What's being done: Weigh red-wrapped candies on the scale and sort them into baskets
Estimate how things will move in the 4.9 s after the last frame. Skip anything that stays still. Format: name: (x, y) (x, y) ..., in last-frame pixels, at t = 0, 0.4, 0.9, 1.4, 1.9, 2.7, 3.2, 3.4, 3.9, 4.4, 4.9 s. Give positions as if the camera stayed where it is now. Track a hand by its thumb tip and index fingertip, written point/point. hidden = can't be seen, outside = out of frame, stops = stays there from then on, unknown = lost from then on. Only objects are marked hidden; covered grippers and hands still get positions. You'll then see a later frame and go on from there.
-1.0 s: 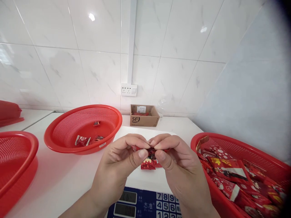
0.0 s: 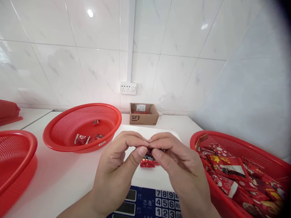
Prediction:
red and black wrapped candy: (149, 153) (147, 147) (144, 148) (143, 151) (143, 153) (147, 152) (147, 151) (146, 151) (144, 152) (144, 148) (150, 151)
left hand: (144, 147)/(150, 148) (140, 140)/(140, 136) (146, 147)/(146, 147) (146, 146)/(147, 152) (145, 145)/(148, 152) (143, 140)/(150, 144) (143, 146)/(148, 148) (143, 146)/(148, 149) (144, 147)/(148, 151) (142, 139)/(147, 140) (155, 149)/(149, 152)
right hand: (153, 149)/(147, 150) (156, 142)/(155, 145) (151, 149)/(149, 147) (152, 150)/(150, 152) (151, 150)/(151, 155) (154, 143)/(153, 150) (151, 149)/(151, 150) (152, 150)/(151, 153) (149, 150)/(149, 153) (151, 147)/(151, 150) (157, 137)/(155, 150)

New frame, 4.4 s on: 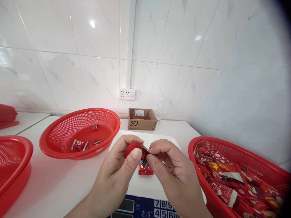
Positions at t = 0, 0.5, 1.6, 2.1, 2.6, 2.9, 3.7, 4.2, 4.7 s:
red and black wrapped candy: (143, 155) (149, 158) (152, 162) (152, 160) (152, 155) (149, 154) (159, 160) (156, 162) (153, 160)
left hand: (141, 146)/(146, 147) (153, 156)/(148, 159) (150, 156)/(157, 168) (150, 155)/(162, 159) (158, 160)/(150, 168) (156, 158)/(150, 158) (148, 158)/(151, 167) (164, 169)/(151, 171) (151, 159)/(157, 173)
right hand: (150, 154)/(150, 157) (156, 144)/(154, 157) (156, 145)/(160, 166) (154, 150)/(161, 170) (154, 150)/(157, 168) (155, 148)/(150, 147) (164, 148)/(156, 155) (161, 148)/(157, 160) (161, 148)/(155, 171)

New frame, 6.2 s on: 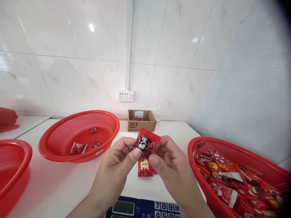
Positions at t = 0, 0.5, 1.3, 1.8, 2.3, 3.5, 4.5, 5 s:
red and black wrapped candy: (146, 144) (146, 149) (150, 161) (148, 163) (143, 157) (185, 136) hidden hidden
left hand: (141, 147)/(143, 146) (144, 149)/(145, 161) (150, 171)/(160, 181) (151, 167)/(153, 184) (145, 154)/(152, 166) (146, 153)/(148, 156) (161, 169)/(160, 149) unknown
right hand: (149, 152)/(150, 150) (146, 154)/(151, 167) (148, 169)/(143, 178) (152, 172)/(141, 181) (143, 163)/(145, 172) (192, 127)/(183, 136) (177, 142)/(167, 136) (203, 152)/(182, 142)

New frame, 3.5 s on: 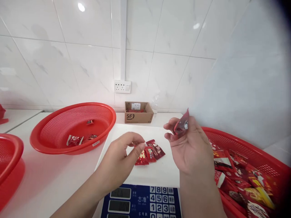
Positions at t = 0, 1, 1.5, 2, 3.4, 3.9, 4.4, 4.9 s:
left hand: (142, 143)/(144, 146) (156, 157)/(156, 139) unknown
right hand: (190, 115)/(179, 125) (173, 131)/(163, 126) (200, 139)/(179, 131) (203, 155)/(178, 141) (148, 150)/(139, 142) (157, 148)/(145, 140) (172, 154)/(156, 144) (192, 163)/(171, 147)

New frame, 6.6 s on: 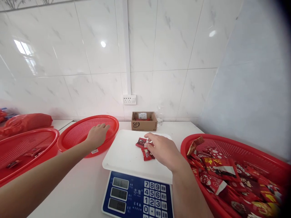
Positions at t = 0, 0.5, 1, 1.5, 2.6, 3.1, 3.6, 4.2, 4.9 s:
small red candy with gold lettering: (113, 148) (93, 145) (93, 145) (93, 145) hidden hidden hidden hidden hidden
left hand: (107, 131)/(111, 129) (143, 158)/(151, 158) (156, 151)/(154, 144) unknown
right hand: (149, 142)/(145, 142) (151, 139)/(146, 134) (150, 139)/(145, 133) (150, 141)/(144, 133) (148, 161)/(146, 143) (215, 205)/(201, 173) (205, 179)/(205, 174) (208, 145)/(211, 144) (183, 157)/(182, 143)

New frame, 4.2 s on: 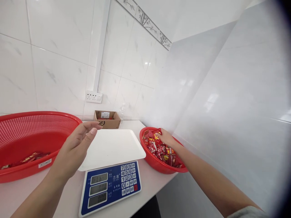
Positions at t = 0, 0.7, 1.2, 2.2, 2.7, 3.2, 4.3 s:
red packet with yellow print: hidden (120, 144) (115, 144) (104, 142) (102, 142) (100, 141) (98, 140)
red and white patterned packet: hidden hidden hidden hidden hidden (124, 136) (115, 138)
left hand: (96, 128)/(98, 126) (119, 160)/(122, 146) (117, 160)/(118, 145) (113, 156)/(115, 143) (112, 158)/(114, 146) (109, 157)/(110, 145) (109, 156)/(113, 145)
right hand: (154, 132)/(155, 132) (145, 141)/(143, 134) (123, 150)/(119, 144) (159, 147)/(158, 142) (151, 137)/(148, 131) (119, 141)/(116, 135) (121, 149)/(114, 146)

